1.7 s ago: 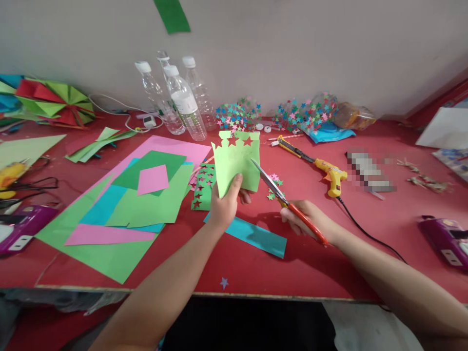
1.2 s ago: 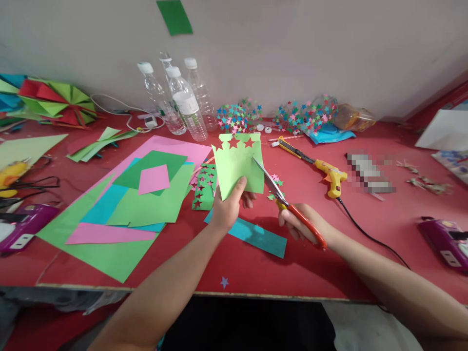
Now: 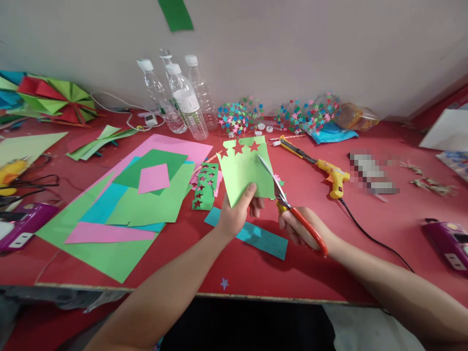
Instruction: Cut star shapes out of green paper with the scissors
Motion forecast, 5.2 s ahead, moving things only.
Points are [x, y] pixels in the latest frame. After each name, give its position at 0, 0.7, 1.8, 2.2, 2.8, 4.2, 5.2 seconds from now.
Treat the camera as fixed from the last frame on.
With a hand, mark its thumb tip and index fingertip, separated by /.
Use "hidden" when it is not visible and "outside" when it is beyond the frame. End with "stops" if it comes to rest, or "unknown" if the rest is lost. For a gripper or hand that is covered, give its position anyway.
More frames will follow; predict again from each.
light green paper with star cutouts: [246, 171] [249, 173] [253, 174] [261, 183] [265, 182] [250, 170] [258, 169]
scissors with red and yellow handles: [284, 200] [284, 198] [286, 194] [286, 201] [288, 210] [286, 196] [289, 187]
left hand: [258, 182]/[262, 203] [260, 185]/[266, 205] [239, 171]/[236, 164] [249, 182]/[245, 175] [254, 180]/[251, 191] [241, 170]/[236, 168] [255, 194]/[260, 178]
right hand: [277, 212]/[285, 231] [278, 211]/[284, 230] [283, 207]/[292, 223] [284, 216]/[289, 228] [275, 219]/[284, 236] [277, 213]/[284, 223] [289, 196]/[286, 217]

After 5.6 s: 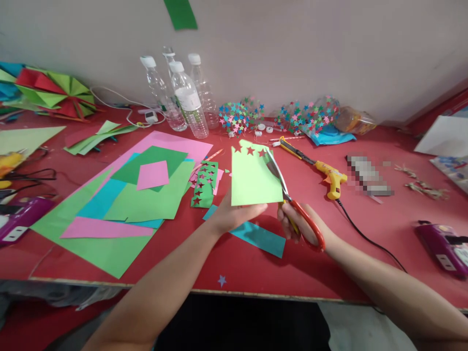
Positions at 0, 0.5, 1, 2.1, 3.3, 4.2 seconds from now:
light green paper with star cutouts: [254, 175] [238, 165] [236, 163] [235, 163] [235, 162] [244, 173]
scissors with red and yellow handles: [285, 193] [281, 200] stops
left hand: [269, 204]/[266, 187] [246, 173]/[252, 184] [245, 172]/[247, 182] [244, 173]/[246, 181] [244, 172]/[245, 178] [259, 178]/[258, 201]
right hand: [278, 203]/[281, 221] [275, 211]/[280, 226] [276, 214]/[278, 227] [275, 212]/[282, 228] [274, 211]/[285, 225] [277, 209]/[279, 229]

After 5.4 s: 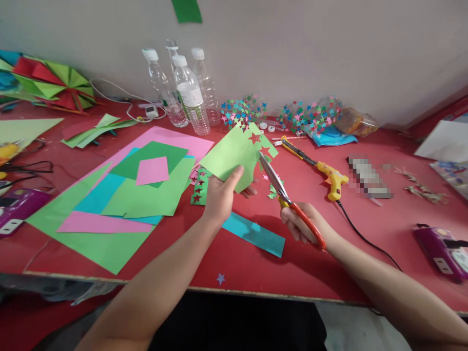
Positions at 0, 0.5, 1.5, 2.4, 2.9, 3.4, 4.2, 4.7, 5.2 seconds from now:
scissors with red and yellow handles: [285, 198] [281, 200] [278, 206] stops
left hand: [244, 167]/[247, 173] [236, 162]/[235, 162] [242, 170]/[241, 177] [242, 171]/[242, 177] [242, 171]/[240, 176] [242, 172]/[241, 177] [243, 168]/[248, 181] [245, 169]/[251, 181] [247, 172]/[252, 183]
right hand: [277, 210]/[288, 225] [274, 210]/[284, 228] [273, 223]/[283, 234] [276, 217]/[283, 234] [274, 218]/[286, 234] [273, 219]/[286, 232] [277, 214]/[278, 234] stops

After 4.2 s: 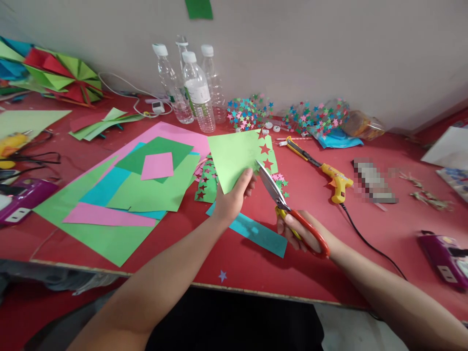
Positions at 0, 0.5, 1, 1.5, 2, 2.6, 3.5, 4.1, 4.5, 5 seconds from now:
light green paper with star cutouts: [240, 158] [240, 158] [242, 159] [243, 159] [245, 155] [257, 148] [264, 157] [267, 158] stops
right hand: [283, 214]/[282, 235] [279, 213]/[281, 235] [279, 214]/[281, 235] [277, 215]/[283, 234] [280, 214]/[288, 230] [274, 218]/[285, 233] stops

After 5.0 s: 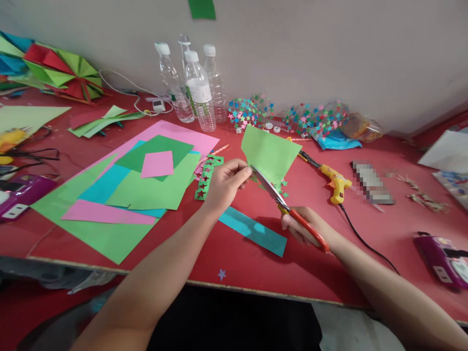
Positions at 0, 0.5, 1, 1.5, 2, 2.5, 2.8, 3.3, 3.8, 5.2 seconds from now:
light green paper with star cutouts: [268, 157] [268, 158] [262, 152] [255, 149] [257, 151] [257, 151] [259, 151] [270, 160] [269, 169] [268, 174]
left hand: [251, 169]/[250, 177] [250, 169]/[249, 177] [251, 169]/[250, 179] [246, 165]/[244, 169] [249, 168]/[247, 172] [250, 168]/[247, 172] [248, 167]/[245, 170] [248, 162]/[246, 170] [250, 165]/[249, 173] [251, 168]/[249, 175]

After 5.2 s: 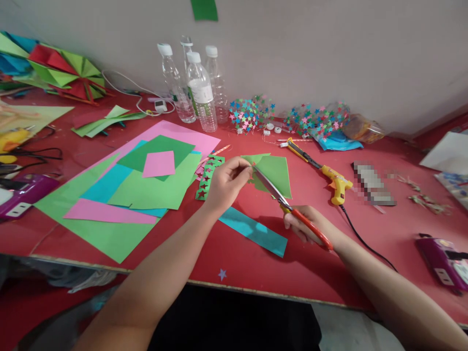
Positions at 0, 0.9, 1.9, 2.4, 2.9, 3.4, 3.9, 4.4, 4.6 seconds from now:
light green paper with star cutouts: [269, 175] [271, 173] [269, 174] [269, 174] [269, 174] [275, 163] stops

